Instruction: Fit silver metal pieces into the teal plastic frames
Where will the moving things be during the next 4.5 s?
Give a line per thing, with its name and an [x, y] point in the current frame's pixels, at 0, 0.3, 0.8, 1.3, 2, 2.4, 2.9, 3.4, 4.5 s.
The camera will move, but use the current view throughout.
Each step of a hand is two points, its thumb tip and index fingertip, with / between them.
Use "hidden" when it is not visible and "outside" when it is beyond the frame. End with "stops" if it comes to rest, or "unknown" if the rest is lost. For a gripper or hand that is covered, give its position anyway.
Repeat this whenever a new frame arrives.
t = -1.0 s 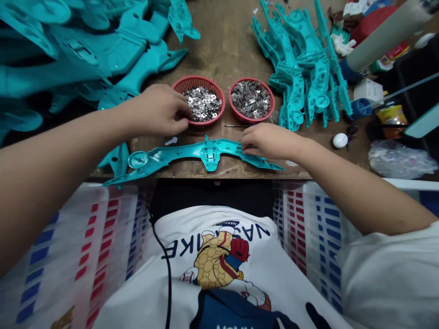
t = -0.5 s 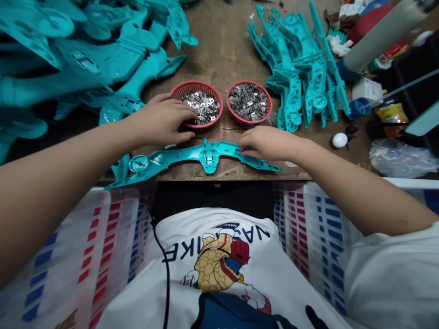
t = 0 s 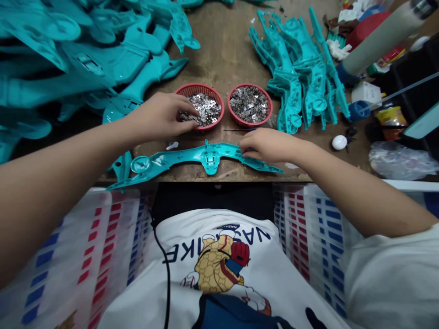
small silver metal piece: hidden [192, 106] [210, 119] [224, 153] hidden hidden hidden hidden hidden
left hand: [197, 124]/[199, 120] [195, 110]/[192, 105] [207, 120]/[209, 118] [220, 151]/[220, 155] [218, 176]/[233, 156] stops
right hand: [244, 155]/[245, 157] [244, 155]/[244, 158] [228, 137]/[223, 137] [222, 154]/[220, 147] [241, 147]/[239, 151] [238, 149]/[236, 153] [237, 148]/[235, 152] stops

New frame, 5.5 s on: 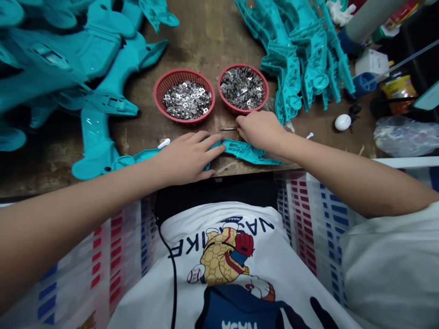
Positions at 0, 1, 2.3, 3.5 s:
metal tweezers: [232, 129] [236, 146] hidden hidden
left hand: [213, 169]/[223, 148] [220, 162]/[229, 144] [216, 162]/[226, 144] [221, 147]/[220, 142]
right hand: [241, 127]/[240, 128] [239, 145]/[240, 147] [237, 132]/[235, 135] [248, 123]/[240, 124]

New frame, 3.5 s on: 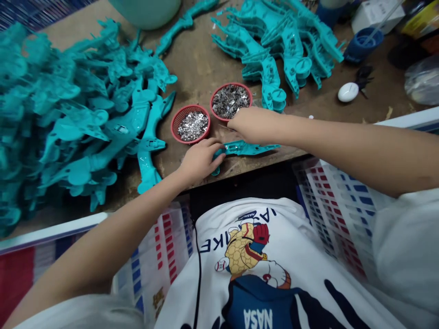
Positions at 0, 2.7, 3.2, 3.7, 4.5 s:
teal plastic frame: [217, 156] [219, 159] [212, 165] [212, 166] [227, 151]
left hand: [224, 154]/[226, 150] [226, 158]/[229, 159] [192, 130]/[196, 128] [167, 102]/[162, 81] [241, 161]/[253, 155]
right hand: [239, 129]/[236, 132] [239, 158]/[237, 149] [241, 157]/[238, 151] [232, 148]/[235, 143] [221, 123]/[216, 115]

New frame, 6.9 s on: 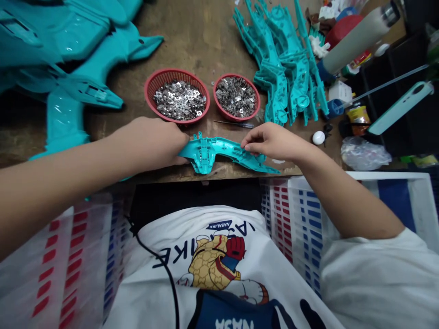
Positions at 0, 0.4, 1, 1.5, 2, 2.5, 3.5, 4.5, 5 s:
teal plastic frame: [202, 153] [202, 153] [202, 150] [199, 150] [200, 149] [212, 152] [205, 154] [205, 151] [201, 152]
metal tweezers: [233, 123] [233, 123] [233, 123] [233, 123] [233, 123] [233, 123] [233, 123] [229, 127] [233, 149]
left hand: [182, 162]/[175, 150] [183, 159]/[175, 151] [181, 160]/[179, 151] [184, 98]/[184, 96] [180, 93]/[182, 95] [217, 125]/[214, 126] [207, 171]/[228, 149] [211, 170]/[218, 142] [208, 167]/[216, 133]
right hand: [246, 148]/[241, 150] [243, 150]/[240, 150] [241, 150]/[242, 152] [238, 134]/[240, 136] [236, 132]/[237, 132] [223, 134]/[216, 117] [235, 141]/[228, 145] [246, 137]/[239, 136] [245, 153]/[240, 155]

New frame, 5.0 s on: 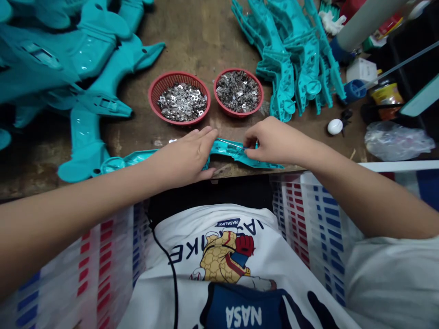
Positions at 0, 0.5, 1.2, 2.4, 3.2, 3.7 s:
metal tweezers: [237, 146] [241, 148] [243, 137] [248, 130] [237, 125] hidden
left hand: [213, 167]/[219, 131] [212, 164]/[226, 139] [211, 163]/[224, 126] [212, 164]/[228, 143] [213, 164]/[226, 145] [218, 159]/[224, 138]
right hand: [249, 150]/[245, 152] [245, 152]/[244, 154] [253, 144]/[252, 144] [234, 138]/[233, 139] [249, 132]/[239, 127] [235, 155]/[236, 143]

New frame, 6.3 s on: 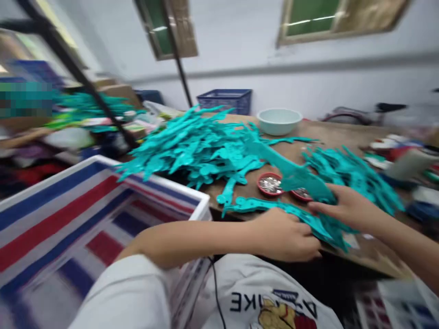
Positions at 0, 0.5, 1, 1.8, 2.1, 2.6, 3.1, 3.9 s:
teal plastic frame: [295, 175] [287, 203] [285, 211] [284, 211] [284, 211] [285, 210] [283, 208] [281, 207]
small silver metal piece: hidden hidden hidden hidden [313, 185] [315, 190] [306, 202] [313, 204]
left hand: [325, 257]/[309, 241] [270, 200]/[278, 192] [267, 207]/[269, 205] [270, 211]/[270, 205] [269, 210]/[268, 205] [272, 211]/[271, 204] [268, 210]/[266, 202] [268, 209]/[270, 195]
right hand: [300, 200]/[306, 199] [311, 212]/[305, 193] [312, 191]/[308, 191] [311, 188]/[309, 189] [314, 185]/[312, 185] [311, 190]/[317, 191] [307, 207]/[305, 205] [312, 206]/[311, 205]

